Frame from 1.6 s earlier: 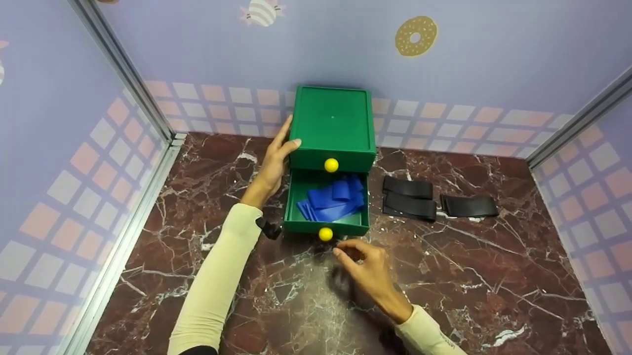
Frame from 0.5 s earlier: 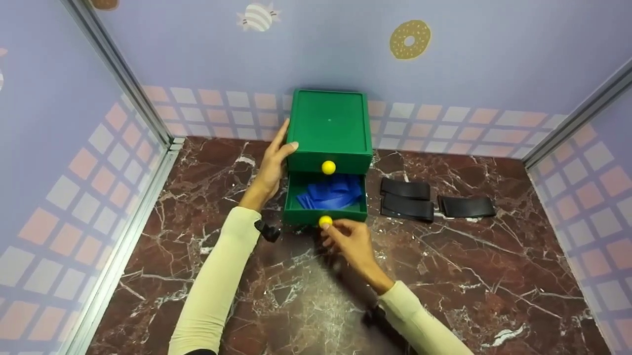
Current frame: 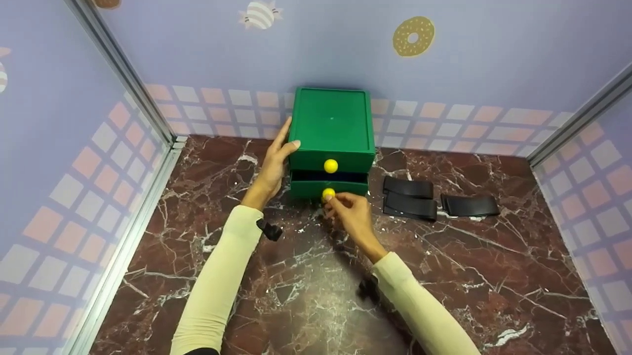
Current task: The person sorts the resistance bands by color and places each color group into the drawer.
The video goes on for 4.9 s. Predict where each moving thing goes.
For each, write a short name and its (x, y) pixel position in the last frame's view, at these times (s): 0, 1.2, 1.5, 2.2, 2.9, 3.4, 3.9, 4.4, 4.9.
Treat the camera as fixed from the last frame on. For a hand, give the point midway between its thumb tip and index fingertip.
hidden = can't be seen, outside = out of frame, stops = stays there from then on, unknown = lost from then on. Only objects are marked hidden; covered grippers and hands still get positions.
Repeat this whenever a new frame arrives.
green bottom drawer with yellow knob: hidden (327, 195) (327, 195) (326, 197) (327, 211) (326, 220) stops
right hand: (323, 194) (325, 199) (322, 197) (321, 202) (321, 225) (320, 243) (347, 257) (405, 223) (434, 205)

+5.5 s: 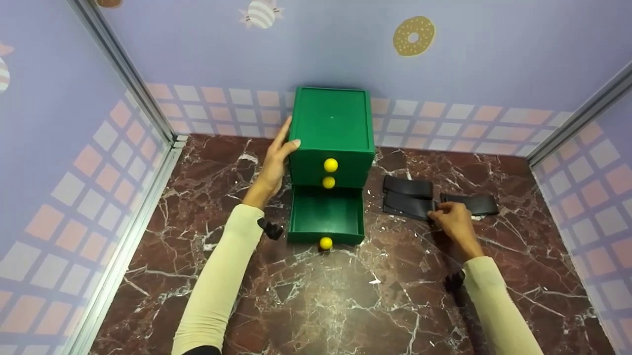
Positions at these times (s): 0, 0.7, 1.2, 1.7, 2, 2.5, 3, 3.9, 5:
black resistance band: (408, 206) (412, 205) (404, 196) (354, 202) (327, 210) (320, 213) (325, 215) stops
right hand: (428, 206) (428, 199) (418, 189) (366, 189) (336, 194) (327, 197) (339, 196) (368, 192) (423, 181)

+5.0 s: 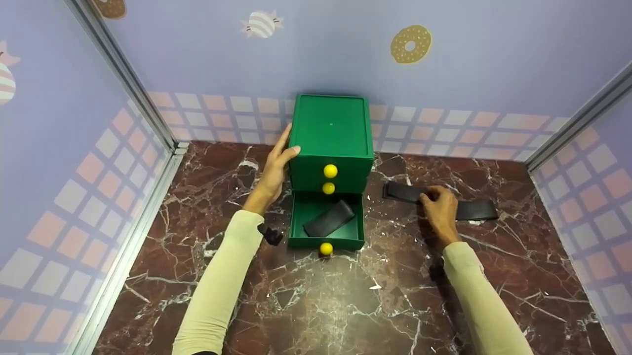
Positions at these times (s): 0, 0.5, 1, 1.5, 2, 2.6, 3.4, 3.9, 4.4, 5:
black resistance band: (409, 193) (409, 193) (408, 195) (408, 198) (390, 209) (335, 218) (321, 225) (324, 227) stops
right hand: (422, 187) (427, 189) (421, 190) (421, 189) (401, 198) (346, 207) (330, 210) (340, 207) (373, 204) (442, 197)

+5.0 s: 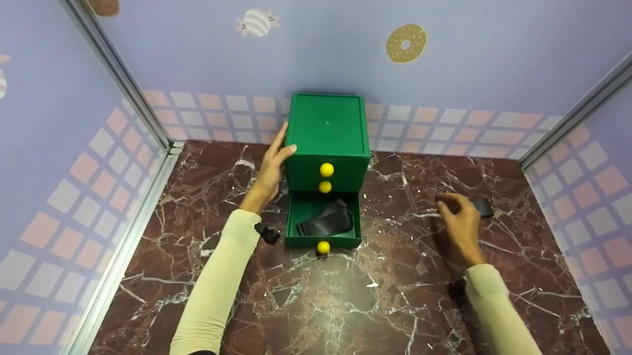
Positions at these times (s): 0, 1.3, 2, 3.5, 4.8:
black resistance band: (471, 206) (463, 208) (457, 204) (373, 204) (315, 219)
right hand: (438, 195) (481, 203) (472, 194) (383, 190) (330, 202)

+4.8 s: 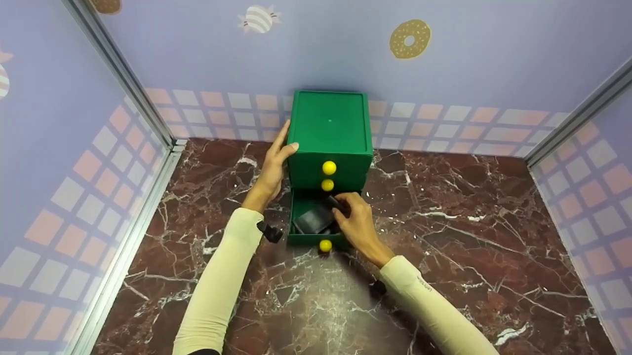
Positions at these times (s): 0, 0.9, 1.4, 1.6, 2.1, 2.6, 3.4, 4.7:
green bottom drawer with yellow knob: (326, 224) (326, 224) (326, 224) (326, 224) (326, 224) (325, 223) (324, 211) (327, 197)
right hand: (332, 200) (340, 199) (339, 226) (333, 241) (326, 248) (321, 245) (319, 224) (323, 200)

